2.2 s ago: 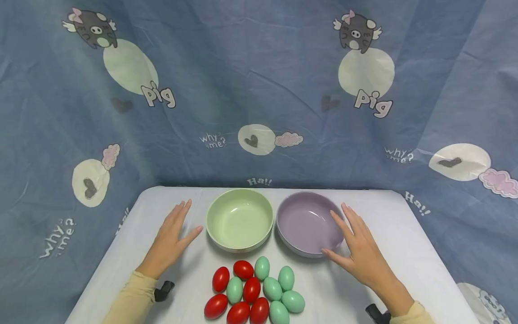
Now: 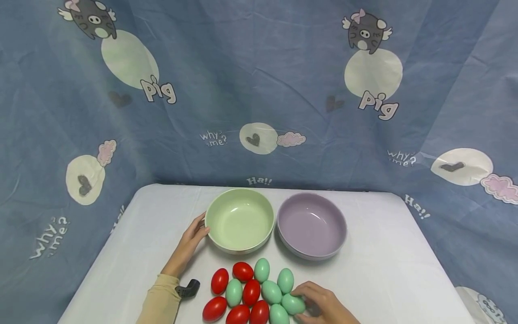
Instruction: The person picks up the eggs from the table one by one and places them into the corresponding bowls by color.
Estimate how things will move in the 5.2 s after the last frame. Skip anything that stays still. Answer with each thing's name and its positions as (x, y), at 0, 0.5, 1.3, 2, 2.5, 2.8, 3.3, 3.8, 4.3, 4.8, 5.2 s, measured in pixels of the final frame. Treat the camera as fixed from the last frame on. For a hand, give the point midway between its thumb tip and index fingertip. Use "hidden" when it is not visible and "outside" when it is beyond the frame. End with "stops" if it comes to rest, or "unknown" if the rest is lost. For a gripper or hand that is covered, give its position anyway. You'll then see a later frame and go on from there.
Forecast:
mint green egg: (293, 303) (294, 302) (289, 277) (277, 253) (263, 233) (256, 226) (248, 217) (241, 213) (240, 211) (242, 214) (243, 214)
right hand: (284, 304) (286, 302) (281, 277) (269, 253) (256, 235) (248, 226) (240, 217) (233, 214) stops

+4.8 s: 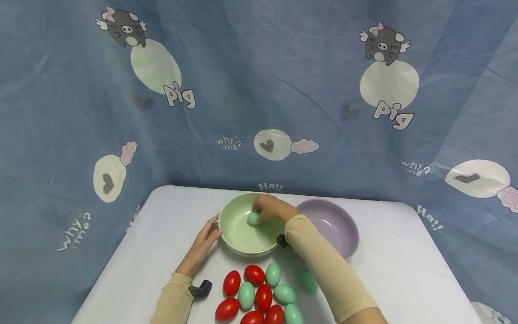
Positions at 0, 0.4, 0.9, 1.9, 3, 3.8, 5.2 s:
mint green egg: (308, 281) (308, 281) (308, 281) (308, 281) (308, 281) (317, 291) (301, 275)
right hand: (247, 216) (247, 216) (250, 217) (265, 230) (291, 278) (299, 289) (284, 272)

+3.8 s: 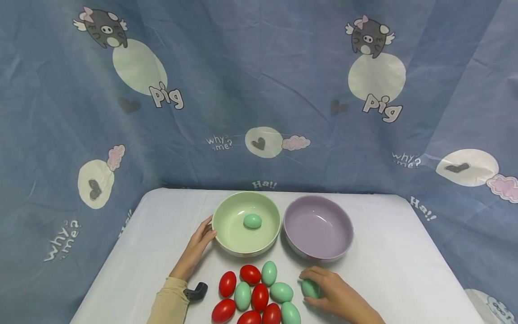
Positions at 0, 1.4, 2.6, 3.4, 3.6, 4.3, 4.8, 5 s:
mint green egg: (311, 289) (295, 273) (269, 232) (252, 219) (249, 217) (240, 214) (234, 216) (230, 217)
right hand: (294, 287) (278, 271) (253, 233) (240, 220) (236, 219) (227, 216) (223, 219) (221, 221)

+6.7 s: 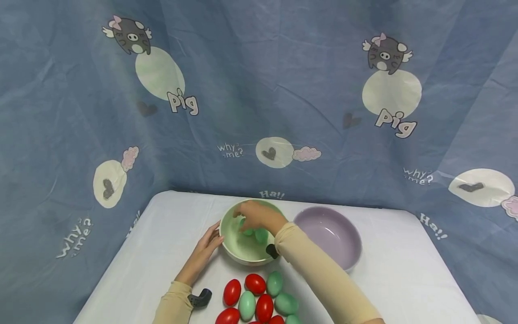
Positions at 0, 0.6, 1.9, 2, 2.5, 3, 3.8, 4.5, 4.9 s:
mint green egg: (286, 304) (286, 304) (286, 304) (286, 304) (287, 308) (287, 308) (287, 300) (281, 285) (276, 261)
right hand: (230, 224) (239, 229) (275, 289) (275, 293) (277, 302) (277, 305) (277, 299) (271, 283) (267, 261)

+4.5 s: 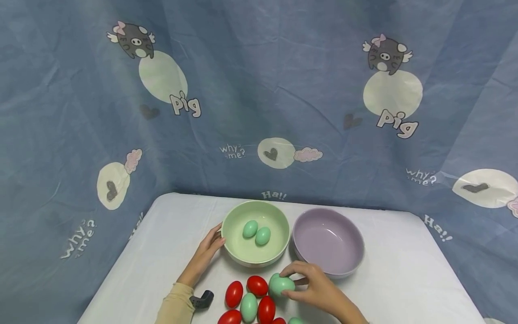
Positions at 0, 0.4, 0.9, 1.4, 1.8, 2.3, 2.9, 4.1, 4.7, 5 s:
mint green egg: (282, 286) (278, 262) (269, 240) (268, 225) (266, 221) (264, 220) (261, 223) stops
right hand: (272, 284) (268, 262) (259, 239) (258, 222) (256, 218) (254, 217) (251, 221) (250, 222) (260, 232) (265, 244)

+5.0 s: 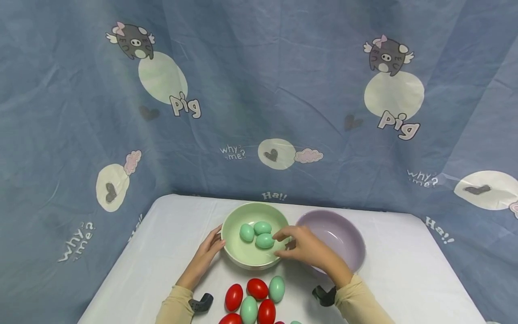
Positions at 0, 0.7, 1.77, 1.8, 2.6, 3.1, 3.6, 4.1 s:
mint green egg: (276, 289) (276, 289) (277, 290) (277, 290) (281, 272) (279, 251) (264, 239) (254, 235)
right hand: (265, 246) (268, 276) (264, 288) (264, 288) (270, 273) (266, 250) (253, 238) (242, 236)

